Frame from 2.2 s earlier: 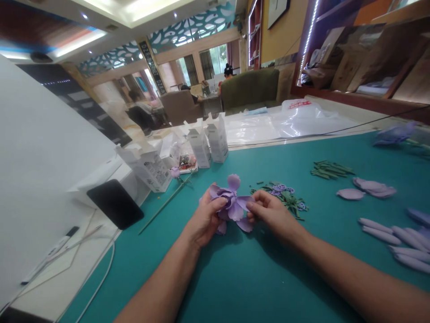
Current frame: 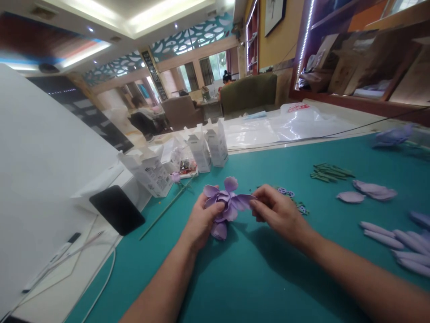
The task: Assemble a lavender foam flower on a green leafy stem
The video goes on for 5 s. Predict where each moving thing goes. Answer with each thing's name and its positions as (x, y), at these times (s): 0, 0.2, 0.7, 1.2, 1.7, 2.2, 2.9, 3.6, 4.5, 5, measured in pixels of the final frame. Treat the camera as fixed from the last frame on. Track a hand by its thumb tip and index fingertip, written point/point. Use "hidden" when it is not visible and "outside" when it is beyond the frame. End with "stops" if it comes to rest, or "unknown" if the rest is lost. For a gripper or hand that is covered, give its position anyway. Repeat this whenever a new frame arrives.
lavender foam flower head: (224, 199) (227, 201) (229, 201) (231, 203) (232, 201) (231, 203) (222, 198) (230, 202) stops
lavender foam petal: (245, 200) (244, 202) (245, 202) (246, 202) (246, 202) (245, 205) (245, 223) (241, 230) stops
left hand: (227, 203)/(219, 188) (230, 204)/(223, 190) (232, 206)/(225, 190) (233, 208)/(221, 187) (237, 210)/(221, 187) (236, 211)/(229, 195) (221, 196)/(222, 191) (234, 206)/(230, 195) (231, 201)/(226, 192) (234, 207)/(222, 189)
right hand: (248, 202)/(252, 206) (248, 203)/(253, 208) (248, 203)/(252, 208) (250, 203)/(253, 209) (250, 204)/(253, 209) (249, 206)/(251, 211) (249, 217)/(249, 221) (247, 209)/(233, 203) (246, 209)/(236, 210) (235, 220)/(235, 209)

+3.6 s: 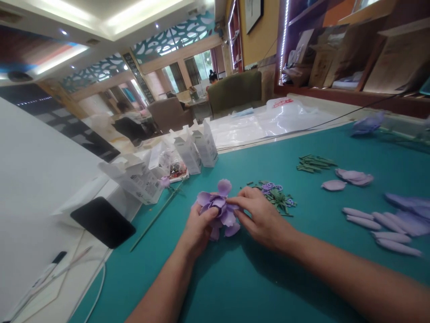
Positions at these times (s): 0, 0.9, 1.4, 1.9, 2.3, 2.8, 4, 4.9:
left hand: (221, 208)/(219, 196) (218, 202)/(214, 193) (221, 208)/(211, 191) (226, 215)/(208, 190) (226, 223)/(202, 190) (223, 226)/(201, 190) (230, 215)/(222, 196) (225, 209)/(224, 196)
right hand: (236, 208)/(221, 204) (234, 209)/(225, 211) (224, 221)/(224, 210) (227, 221)/(221, 207) (224, 228)/(220, 207) (225, 224)/(219, 208) (230, 217)/(225, 205) (232, 220)/(225, 206)

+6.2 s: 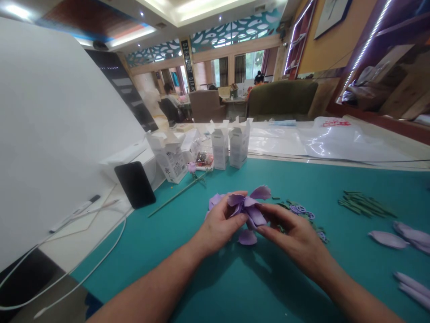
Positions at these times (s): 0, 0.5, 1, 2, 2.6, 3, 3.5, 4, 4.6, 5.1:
lavender foam flower head: (249, 206) (248, 205) (248, 206) (251, 210) (249, 212) (249, 212) (239, 202) (238, 202) (241, 205) (243, 208)
lavender foam petal: (247, 238) (247, 238) (247, 238) (247, 238) (247, 238) (247, 238) (247, 238) (247, 240) (266, 210) (263, 211)
left hand: (251, 217)/(247, 196) (251, 215)/(246, 195) (251, 214)/(247, 196) (253, 214)/(253, 202) (260, 218)/(248, 199) (260, 219)/(243, 195) (238, 198)/(232, 186) (234, 199)/(230, 183) (240, 204)/(231, 185) (245, 207)/(234, 188)
right hand: (258, 225)/(253, 206) (258, 225)/(253, 206) (256, 225)/(252, 208) (256, 226)/(252, 211) (256, 217)/(253, 214) (255, 217)/(254, 216) (271, 211)/(263, 211) (254, 235)/(254, 239) (270, 209)/(268, 209) (270, 208)/(272, 216)

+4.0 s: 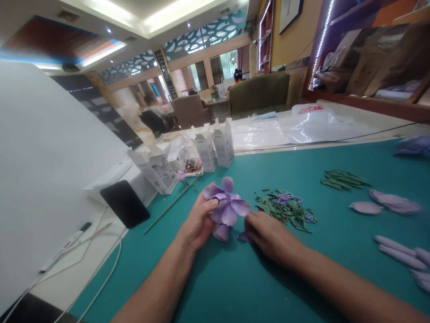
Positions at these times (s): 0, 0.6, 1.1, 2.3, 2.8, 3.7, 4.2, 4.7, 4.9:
lavender foam flower head: (226, 202) (229, 204) (232, 207) (236, 210) (238, 211) (239, 211) (239, 213) stops
lavender foam petal: (243, 237) (254, 204) (251, 206) (251, 212) (252, 213) (251, 215) hidden hidden hidden
left hand: (219, 200)/(216, 185) (227, 204)/(219, 187) (231, 205)/(222, 189) (238, 210)/(226, 189) (239, 212)/(227, 189) (244, 217)/(228, 190) (242, 217)/(235, 196) (244, 219)/(238, 202) (244, 220)/(239, 203)
right hand: (249, 230)/(249, 234) (256, 202)/(255, 203) (256, 202)/(260, 209) (252, 207)/(263, 218) (253, 208)/(264, 219) (252, 209)/(263, 220) (256, 200)/(251, 195) (252, 206)/(248, 197) (252, 207)/(246, 196)

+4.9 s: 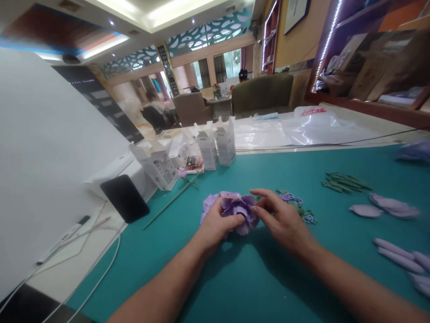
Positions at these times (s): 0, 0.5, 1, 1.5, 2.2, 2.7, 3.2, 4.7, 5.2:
lavender foam flower head: (239, 213) (239, 213) (237, 210) (233, 207) (232, 204) (230, 202) (232, 203) (225, 201) (224, 201)
left hand: (246, 218)/(240, 201) (247, 218)/(240, 201) (242, 212)/(237, 198) (237, 206)/(234, 198) (237, 205)/(234, 198) (234, 202)/(229, 197) (236, 204)/(228, 196) (229, 199)/(225, 195) (226, 198)/(221, 191)
right hand: (254, 206)/(248, 195) (253, 209)/(242, 200) (253, 208)/(253, 215) (254, 209)/(249, 210) (250, 210)/(246, 207) (248, 210)/(246, 209) (231, 225)/(239, 233) (250, 203)/(249, 210) (246, 208)/(246, 215)

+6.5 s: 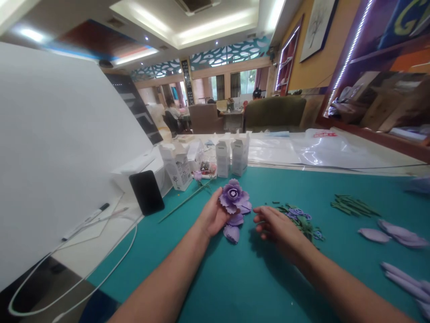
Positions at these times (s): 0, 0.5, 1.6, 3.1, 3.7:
lavender foam flower head: (234, 196) (236, 197) (236, 198) (235, 198) (245, 205)
left hand: (223, 188)/(234, 189) (224, 190)/(243, 191) (223, 190)/(242, 190) (241, 209)/(231, 184) (252, 228)/(240, 184)
right hand: (257, 207)/(254, 211) (229, 207)/(235, 213) (233, 207)/(235, 198) (250, 193)/(239, 200) (258, 189)/(244, 193)

